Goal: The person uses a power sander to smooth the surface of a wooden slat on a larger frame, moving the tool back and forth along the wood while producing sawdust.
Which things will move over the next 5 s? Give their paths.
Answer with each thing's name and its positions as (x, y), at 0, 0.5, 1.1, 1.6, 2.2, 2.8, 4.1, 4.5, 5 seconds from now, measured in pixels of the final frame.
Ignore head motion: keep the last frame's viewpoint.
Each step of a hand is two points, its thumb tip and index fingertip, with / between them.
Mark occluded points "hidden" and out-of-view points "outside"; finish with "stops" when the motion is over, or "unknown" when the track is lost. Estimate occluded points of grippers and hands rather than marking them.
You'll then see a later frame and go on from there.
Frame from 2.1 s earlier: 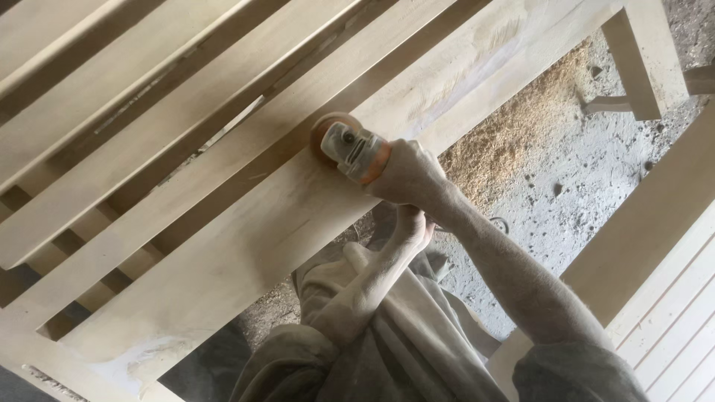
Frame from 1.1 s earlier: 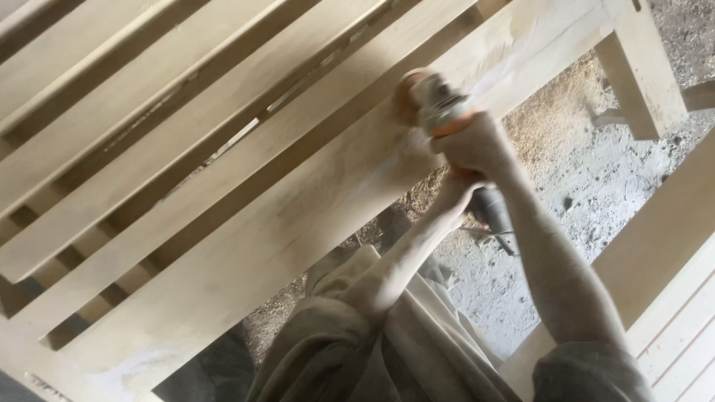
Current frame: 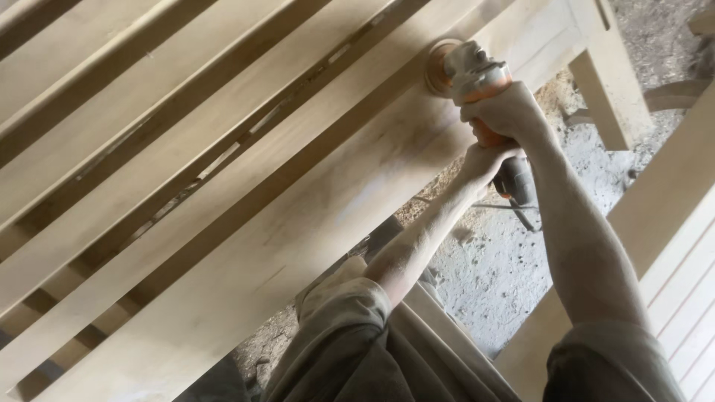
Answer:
orange and grey power sander: (489, 100) (429, 158) (447, 166) (519, 140) (426, 155) (441, 190) (489, 125) (489, 117) (452, 139)
left hand: (527, 150)/(523, 152) (472, 210)/(469, 198) (496, 213)/(498, 204) (556, 200)/(557, 199) (467, 211)/(466, 198) (455, 230)/(462, 230) (526, 181)/(522, 177) (527, 179)/(523, 174) (500, 189)/(497, 181)
right hand: (468, 119)/(475, 114) (418, 176)/(431, 175) (436, 181)/(451, 182) (502, 155)/(513, 150) (435, 163)/(443, 181) (450, 224)/(453, 219) (474, 142)/(485, 138) (470, 139)/(477, 128) (440, 157)/(456, 154)

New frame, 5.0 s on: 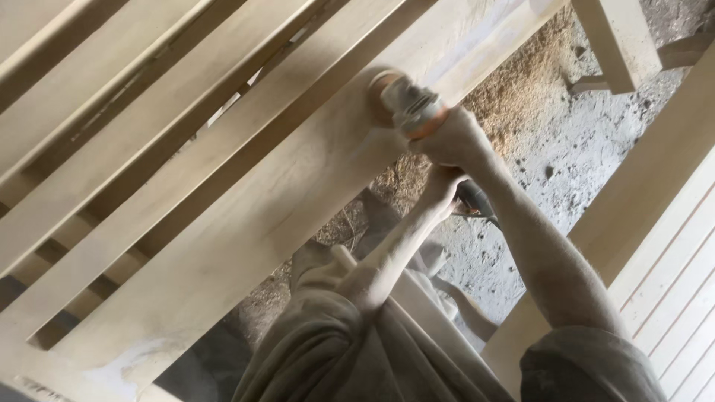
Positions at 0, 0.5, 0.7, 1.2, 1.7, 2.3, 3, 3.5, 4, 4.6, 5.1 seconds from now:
orange and grey power sander: (427, 124) (412, 129) (446, 101) (452, 113) (437, 99) (422, 133) (414, 137) (403, 156) (395, 178) (403, 161) (387, 163)
left hand: (479, 170)/(476, 162) (466, 174)/(463, 166) (494, 147)/(489, 141) (490, 168)/(486, 162) (479, 158)/(472, 148) (479, 165)/(471, 150) (485, 149)/(471, 135) (484, 163)/(466, 148) (474, 182)/(453, 168) (482, 170)/(472, 160) (467, 171)/(459, 164)
right hand: (415, 144)/(431, 139) (406, 143)/(420, 139) (427, 122)/(442, 113) (437, 130)/(436, 126) (421, 124)/(437, 119) (409, 158)/(424, 147) (410, 181)/(408, 160) (410, 196)/(401, 168) (405, 212)/(397, 188) (403, 197)/(394, 176) (390, 209)/(384, 187)

